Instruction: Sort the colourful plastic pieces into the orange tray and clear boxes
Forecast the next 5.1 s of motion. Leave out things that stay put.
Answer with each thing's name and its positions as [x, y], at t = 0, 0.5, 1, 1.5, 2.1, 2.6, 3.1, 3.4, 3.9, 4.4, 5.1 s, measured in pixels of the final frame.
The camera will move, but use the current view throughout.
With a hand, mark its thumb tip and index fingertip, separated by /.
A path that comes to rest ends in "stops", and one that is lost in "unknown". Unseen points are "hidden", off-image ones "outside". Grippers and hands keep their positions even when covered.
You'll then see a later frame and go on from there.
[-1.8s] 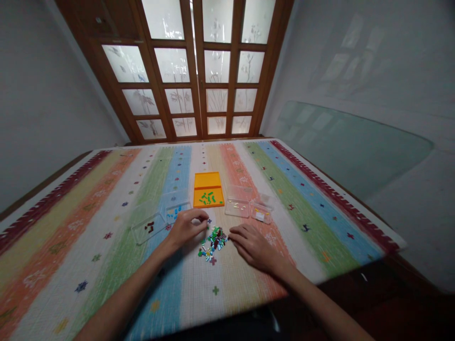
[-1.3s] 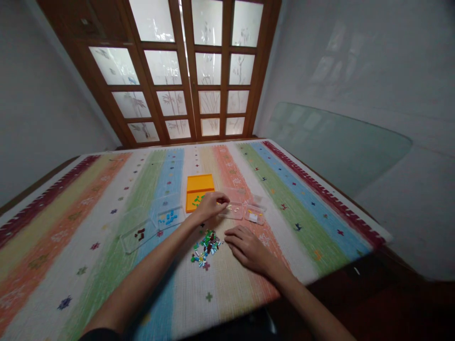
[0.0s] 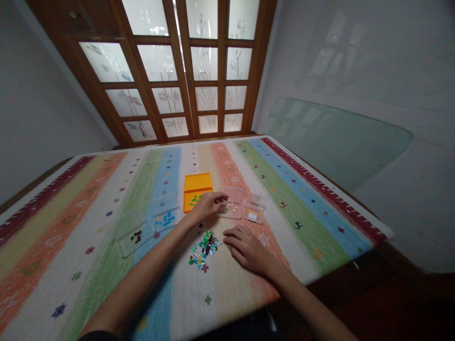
small pale plastic piece: hidden hidden hidden hidden hidden hidden hidden hidden [207, 232] [205, 228] [225, 203]
left hand: [224, 204]/[229, 201] [219, 212]/[221, 219] [220, 213]/[220, 219] [218, 209]/[221, 213] [193, 238]/[193, 243] [195, 236]/[201, 233] [205, 234]/[208, 236] [206, 235]/[207, 238] [202, 234]/[204, 242] [201, 229]/[205, 233] [220, 206]/[224, 208]

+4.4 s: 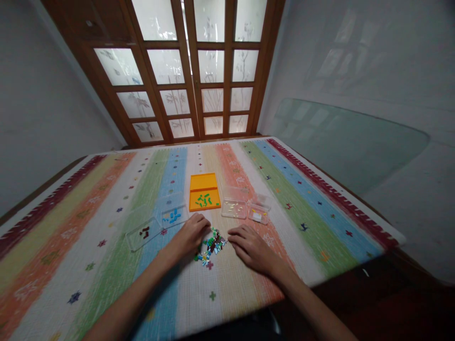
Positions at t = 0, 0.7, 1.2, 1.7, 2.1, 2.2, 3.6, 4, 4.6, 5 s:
small pale plastic piece: [210, 226] [230, 203] [230, 202] hidden hidden hidden hidden hidden hidden hidden
left hand: [206, 228]/[209, 232] [225, 205]/[229, 207] [225, 205]/[230, 205] [221, 198]/[227, 197] [194, 214]/[199, 212] [192, 223]/[197, 221] [189, 230]/[191, 236] stops
right hand: [235, 244]/[226, 242] [235, 245]/[226, 243] [235, 245]/[226, 243] [235, 245]/[227, 243] [236, 245]/[226, 243] [236, 245]/[226, 243] [207, 256]/[208, 257] [212, 252]/[210, 254] [209, 255]/[209, 255] [206, 258]/[209, 258]

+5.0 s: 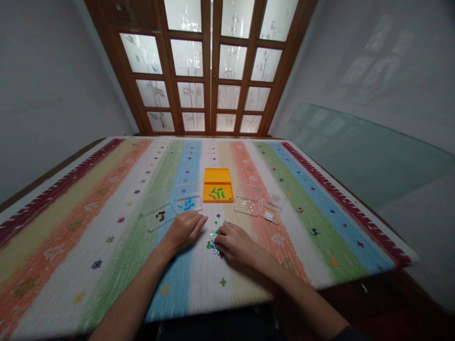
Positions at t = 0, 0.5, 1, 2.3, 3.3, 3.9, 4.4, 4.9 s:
small white plastic piece: hidden hidden [218, 245] [234, 225] [272, 206] hidden hidden hidden
right hand: [216, 247]/[218, 248] [219, 244]/[216, 246] [225, 248]/[218, 246] [241, 230]/[234, 229] [278, 211]/[269, 205] [216, 228]/[213, 227] [214, 231]/[211, 231] [214, 233]/[213, 233]

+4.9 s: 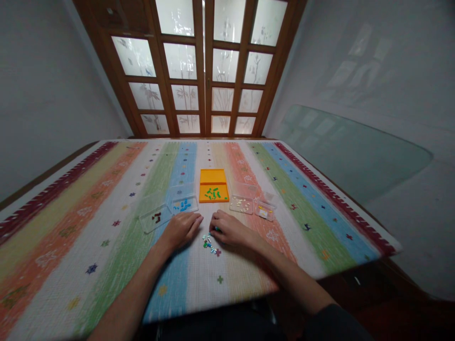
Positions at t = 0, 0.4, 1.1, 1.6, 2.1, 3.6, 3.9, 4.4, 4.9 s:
right hand: [210, 233]/[210, 233] [211, 230]/[210, 230] [209, 241]/[204, 245] [205, 239]/[207, 244] [217, 231]/[216, 234] [230, 237]/[225, 237] [217, 251]/[211, 251] stops

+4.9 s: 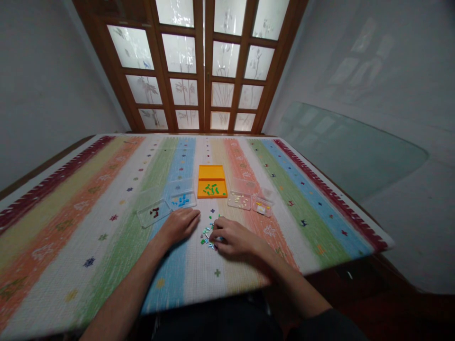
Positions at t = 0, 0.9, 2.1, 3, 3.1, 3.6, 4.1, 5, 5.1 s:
small white plastic piece: hidden [213, 241] [266, 200] hidden hidden hidden hidden hidden hidden
right hand: [215, 245]/[211, 245] [216, 243]/[214, 245] [268, 204]/[266, 207] [229, 216]/[226, 216] [224, 218]/[221, 218] [227, 217]/[222, 218] stops

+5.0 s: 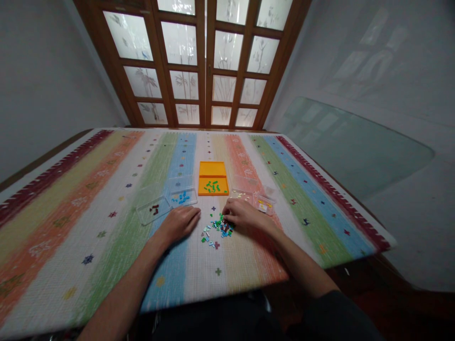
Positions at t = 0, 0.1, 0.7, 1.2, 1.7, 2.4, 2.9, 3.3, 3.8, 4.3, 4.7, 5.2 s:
small pale plastic piece: [223, 217] [224, 216] [232, 203] [245, 195] hidden hidden hidden hidden hidden hidden hidden hidden
right hand: [226, 217]/[223, 218] [226, 218]/[224, 219] [234, 205]/[233, 205] [248, 197]/[244, 198] [245, 215]/[242, 220] [243, 204]/[239, 204] [241, 203]/[235, 201] [225, 222]/[225, 224] [228, 220]/[224, 223] [229, 222]/[223, 226] stops

